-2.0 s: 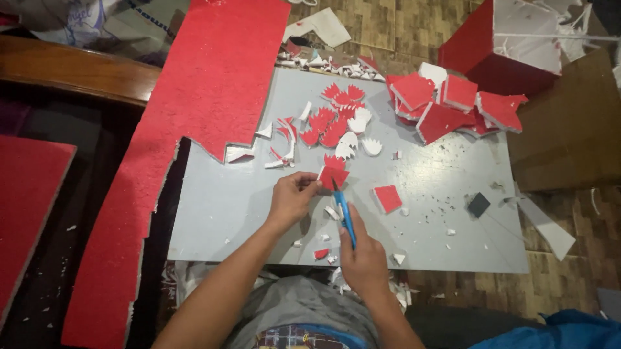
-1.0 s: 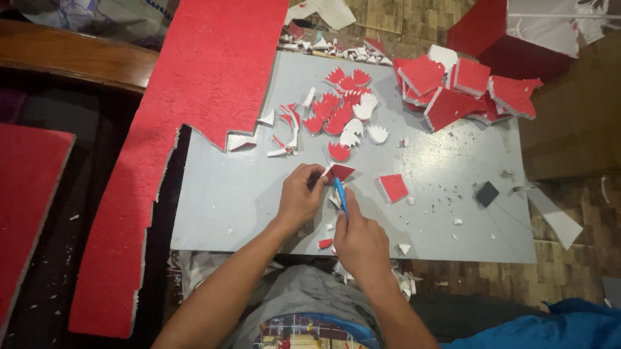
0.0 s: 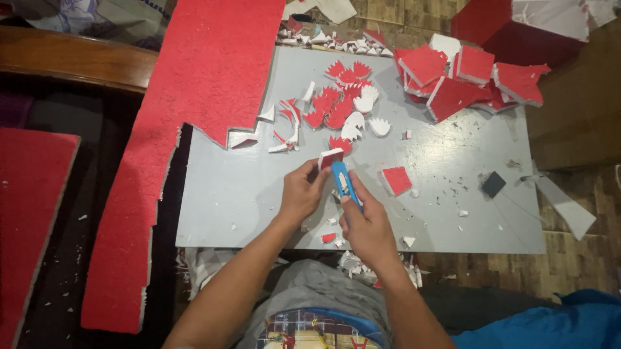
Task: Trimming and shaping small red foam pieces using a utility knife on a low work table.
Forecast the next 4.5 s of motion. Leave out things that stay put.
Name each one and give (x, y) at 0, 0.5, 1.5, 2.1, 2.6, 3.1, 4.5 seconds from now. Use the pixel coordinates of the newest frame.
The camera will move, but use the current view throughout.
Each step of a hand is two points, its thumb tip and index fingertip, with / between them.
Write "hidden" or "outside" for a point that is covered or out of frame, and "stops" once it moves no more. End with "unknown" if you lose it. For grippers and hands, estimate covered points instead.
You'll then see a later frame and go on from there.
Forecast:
blue utility knife: (343, 184) (344, 194) (343, 194) (345, 195) (352, 195) (373, 161) (348, 185)
small red foam piece: (331, 158) (329, 162) (330, 164) (328, 163) (326, 165) (345, 174) (331, 155)
left hand: (329, 170)/(327, 165) (329, 170)/(328, 169) (329, 172)/(328, 169) (329, 173)/(327, 167) (329, 173)/(325, 166) (344, 186)/(336, 176) (332, 165)/(330, 159)
right hand: (348, 199)/(348, 178) (347, 206)/(346, 183) (346, 204)/(344, 184) (349, 205)/(346, 184) (354, 209)/(354, 188) (355, 180)/(366, 169) (351, 204)/(354, 177)

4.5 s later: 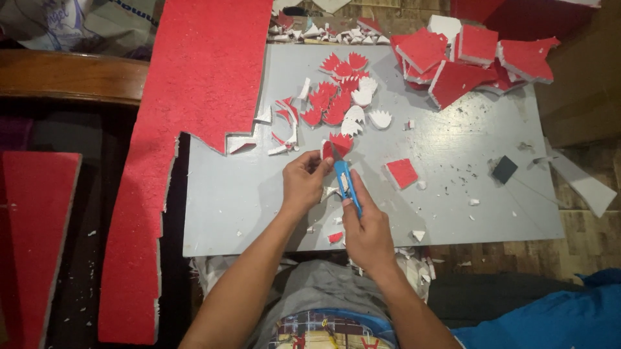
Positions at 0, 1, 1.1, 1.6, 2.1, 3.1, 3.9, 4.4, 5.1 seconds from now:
blue utility knife: (345, 182) (346, 179) (345, 181) (345, 181) (345, 181) (359, 182) (365, 175) (357, 185) (348, 185)
right hand: (350, 202)/(352, 173) (351, 197)/(349, 171) (353, 200)/(349, 173) (351, 195)/(348, 170) (350, 197)/(349, 172) (365, 204)/(367, 174) (369, 198)/(372, 166) (362, 208)/(361, 174) (355, 208)/(352, 178)

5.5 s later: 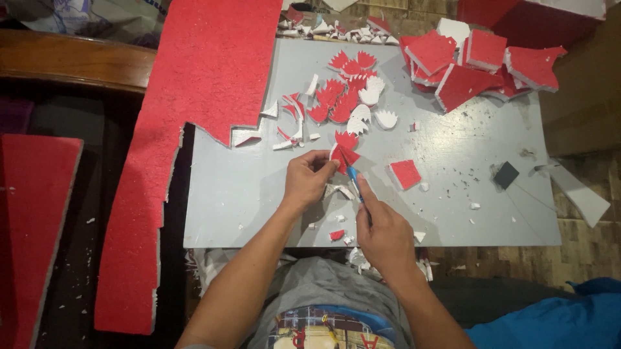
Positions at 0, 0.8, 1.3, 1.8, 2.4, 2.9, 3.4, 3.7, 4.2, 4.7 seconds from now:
blue utility knife: (355, 183) (356, 184) (365, 183) (363, 185) (354, 178) (365, 177) (396, 140) (387, 181) (358, 186) (356, 185)
small red foam piece: (343, 158) (344, 160) (338, 153) (340, 156) (344, 159) (339, 154) (350, 175) (345, 161) stops
left hand: (339, 164)/(335, 158) (338, 167)/(335, 157) (333, 162)/(329, 153) (334, 163)/(333, 154) (339, 168)/(338, 159) (334, 163)/(331, 153) (347, 178)/(345, 171) (338, 167)/(334, 158) stops
right hand: (364, 207)/(358, 177) (367, 208)/(363, 179) (372, 204)/(369, 178) (369, 203)/(365, 177) (360, 192)/(356, 170) (371, 202)/(370, 170) (371, 160)/(370, 155) (389, 207)/(392, 173) (364, 210)/(364, 180) (362, 208)/(362, 178)

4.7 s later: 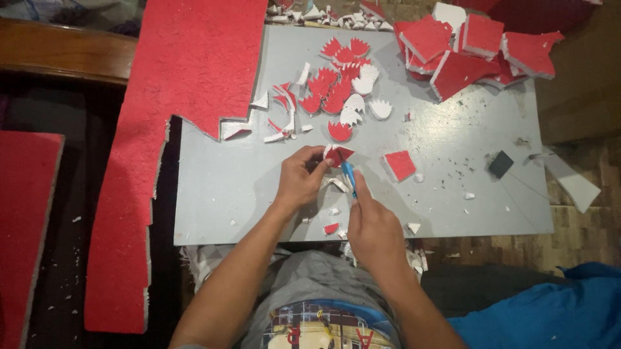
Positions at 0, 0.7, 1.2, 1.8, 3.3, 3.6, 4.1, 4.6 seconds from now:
blue utility knife: (350, 180) (360, 183) (355, 181) (368, 170) (366, 177) (361, 181) (375, 171) (358, 177)
right hand: (356, 203)/(357, 173) (366, 204)/(365, 177) (364, 198)/(360, 174) (371, 198)/(371, 164) (372, 198)/(370, 173) (368, 200)/(365, 175) (383, 193)/(383, 165) (363, 200)/(361, 169)

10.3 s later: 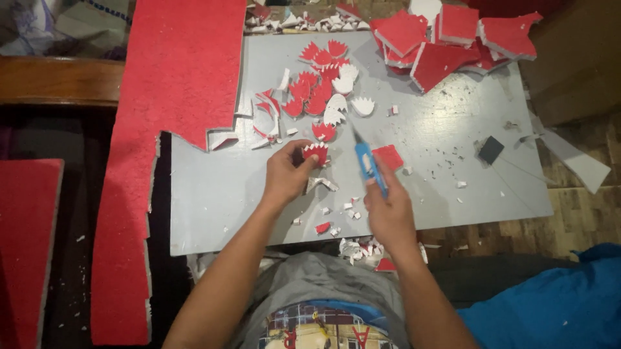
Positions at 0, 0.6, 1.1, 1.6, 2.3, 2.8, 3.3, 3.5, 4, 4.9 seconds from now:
blue utility knife: (369, 164) (343, 177) (339, 178) (336, 175) (331, 175) (328, 174) (325, 174) (324, 176) (331, 204) (435, 175)
small red foam piece: (316, 153) (315, 152) (316, 154) (316, 153) (314, 155) (314, 154) (309, 149) (305, 148) (300, 141) (322, 84)
left hand: (315, 161)/(310, 147) (315, 161)/(308, 149) (314, 163)/(311, 151) (314, 160)/(309, 149) (317, 163)/(312, 151) (316, 161)/(310, 151) (310, 155)/(304, 146) (311, 154)/(301, 144) (301, 146)/(295, 140) (334, 156)/(326, 137)
right hand: (374, 182)/(373, 160) (348, 198)/(349, 173) (347, 199)/(346, 174) (343, 200)/(344, 175) (339, 197)/(339, 173) (336, 199)/(336, 173) (331, 197)/(332, 171) (328, 198)/(330, 172) (339, 228)/(338, 198) (418, 194)/(426, 201)

